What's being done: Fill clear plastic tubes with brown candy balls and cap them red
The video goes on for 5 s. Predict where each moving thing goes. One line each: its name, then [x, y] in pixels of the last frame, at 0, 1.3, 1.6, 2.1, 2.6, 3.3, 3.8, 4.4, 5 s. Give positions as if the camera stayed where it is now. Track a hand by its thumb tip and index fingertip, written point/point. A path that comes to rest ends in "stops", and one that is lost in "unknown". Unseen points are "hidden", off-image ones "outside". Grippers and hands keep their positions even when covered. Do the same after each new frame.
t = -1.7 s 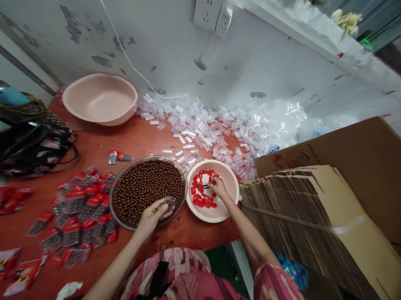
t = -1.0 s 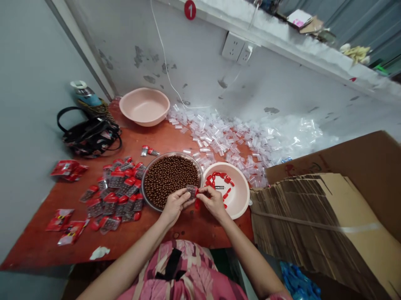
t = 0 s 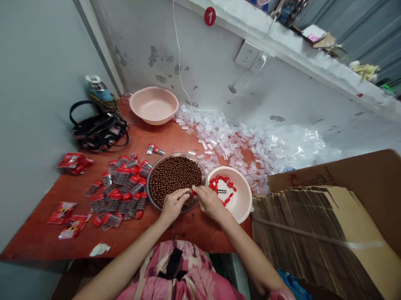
clear plastic tube: [188, 197] [183, 191] [138, 176] hidden hidden hidden hidden hidden hidden
red plastic cap: [192, 193] [188, 186] [141, 169] hidden hidden hidden hidden hidden hidden
clear plastic tube: hidden hidden hidden hidden hidden [175, 185] [184, 185] [172, 188] [181, 192]
left hand: [189, 195]/[191, 190] [181, 191]/[183, 185] [139, 176]/[136, 169] [144, 182]/[142, 176] [152, 204]/[152, 195] [172, 188]/[174, 179] [183, 189]/[184, 183] [171, 192]/[172, 185] [180, 196]/[180, 188]
right hand: [196, 197]/[191, 188] [194, 182]/[189, 181] [209, 159]/[211, 160] [207, 157]/[209, 155] [178, 181]/[177, 181] [177, 191]/[174, 179] [190, 188]/[188, 180] [187, 190]/[186, 191] [190, 187]/[186, 184]

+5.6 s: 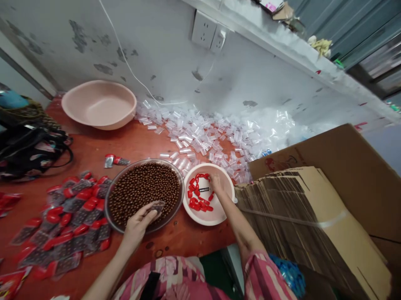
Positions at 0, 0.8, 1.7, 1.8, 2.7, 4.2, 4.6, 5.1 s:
clear plastic tube: [157, 208] [172, 207] [155, 219] [154, 216] [150, 211] [147, 222] [150, 218] [153, 227]
red plastic cap: hidden [202, 182] [160, 210] [159, 207] [164, 210] [163, 218] [155, 212] [161, 220]
left hand: [155, 211]/[156, 202] [168, 211]/[171, 202] [156, 217]/[163, 210] [157, 216]/[164, 208] [146, 210]/[152, 201] [143, 223]/[150, 216] [147, 222]/[153, 212] [149, 228]/[157, 219]

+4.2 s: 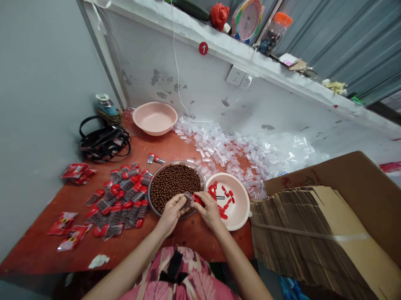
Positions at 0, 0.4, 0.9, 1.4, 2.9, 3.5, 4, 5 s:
clear plastic tube: [188, 199] [190, 197] [191, 204] [187, 198] [180, 194] [135, 181] hidden hidden
red plastic cap: [197, 200] [195, 192] [197, 201] [192, 193] [184, 189] [139, 174] hidden hidden
left hand: [186, 198]/[189, 196] [187, 200]/[189, 195] [189, 203]/[194, 199] [187, 197]/[190, 192] [178, 192]/[180, 187] [138, 181]/[135, 174] [163, 202]/[164, 193] [175, 201]/[176, 201]
right hand: [194, 203]/[194, 194] [199, 198]/[196, 187] [199, 205]/[198, 201] [205, 200]/[202, 186] [194, 186]/[185, 190] [218, 174]/[216, 176] [202, 168]/[205, 168] [192, 197]/[186, 195]

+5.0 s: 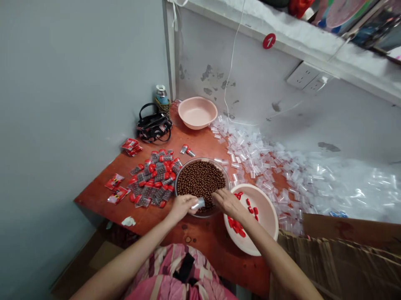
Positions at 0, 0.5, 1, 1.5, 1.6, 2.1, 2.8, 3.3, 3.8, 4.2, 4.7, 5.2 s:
clear plastic tube: hidden hidden [200, 190] [211, 195] [213, 197] [214, 194] [212, 200] [216, 203] [235, 212] [236, 212] [242, 206] [252, 215]
red plastic cap: hidden hidden hidden hidden hidden hidden [232, 204] [237, 203] [241, 212] [241, 211] [256, 207] [269, 209]
clear plastic tube: [199, 203] [206, 177] stops
left hand: [200, 198]/[200, 198] [185, 182]/[186, 177] [198, 193]/[200, 185] [210, 199]/[213, 190] [212, 199]/[215, 192] [213, 198]/[216, 190] [211, 201]/[211, 195] [215, 204]/[217, 198] [236, 212]/[239, 208] [237, 213]/[241, 209] [244, 207]/[247, 203] [251, 214]/[254, 209]
right hand: [216, 200]/[211, 195] [200, 193]/[196, 187] [202, 197]/[201, 186] [216, 199]/[213, 193] [219, 201]/[216, 195] [232, 195]/[231, 187] [233, 206]/[233, 207] [236, 206]/[237, 202] [239, 218]/[240, 210] [240, 218]/[242, 211] [257, 211]/[260, 207] [267, 211]/[272, 208]

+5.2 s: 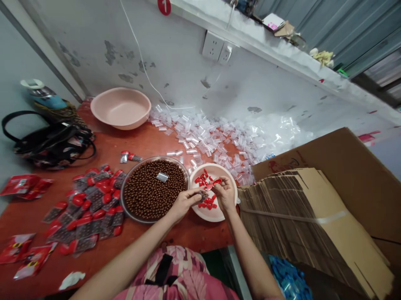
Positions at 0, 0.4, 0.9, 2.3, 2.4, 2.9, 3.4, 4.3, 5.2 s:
clear plastic tube: [203, 195] [191, 195] [181, 200] [175, 202] [177, 206] [175, 206] [120, 198] hidden hidden
red plastic cap: [217, 182] [199, 188] [196, 194] [182, 196] [183, 201] [180, 201] [126, 190] hidden hidden
clear plastic tube: [162, 177] [162, 177] [162, 177] [162, 177] [162, 177] [162, 177] [162, 178] [164, 191] hidden
left hand: [201, 196]/[204, 188] [190, 195]/[195, 191] [179, 201]/[185, 195] [176, 202]/[180, 193] [177, 205]/[182, 197] [174, 205]/[180, 198] [120, 199]/[122, 190] [150, 196]/[151, 187] [130, 208]/[134, 203]
right hand: [216, 185]/[220, 179] [203, 199]/[198, 192] [195, 200]/[193, 193] [200, 200]/[197, 196] [197, 201]/[194, 197] [182, 201]/[177, 202] [161, 186]/[161, 180] [162, 190]/[165, 189] [156, 196]/[151, 190]

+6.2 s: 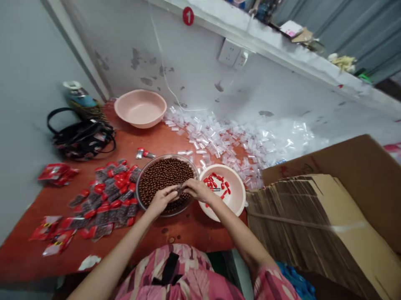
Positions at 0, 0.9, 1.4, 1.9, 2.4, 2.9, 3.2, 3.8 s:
clear plastic tube: [180, 190] [183, 189] [195, 187] [188, 197] stops
red plastic cap: hidden [219, 176] [205, 179] [190, 187] [196, 188] [193, 187] [191, 188] [193, 191]
left hand: [177, 193]/[178, 186] [181, 193]/[181, 190] [193, 190]/[195, 185] [187, 197]/[191, 192] [187, 201]/[191, 194] [184, 197]/[189, 191] [184, 196]/[189, 190] [188, 197]/[193, 194]
right hand: [184, 191]/[181, 188] [222, 176]/[221, 177] [208, 187]/[207, 189] [196, 200]/[192, 191] [199, 201]/[200, 191] [195, 198]/[194, 192] [193, 198]/[194, 193] [194, 202]/[197, 199]

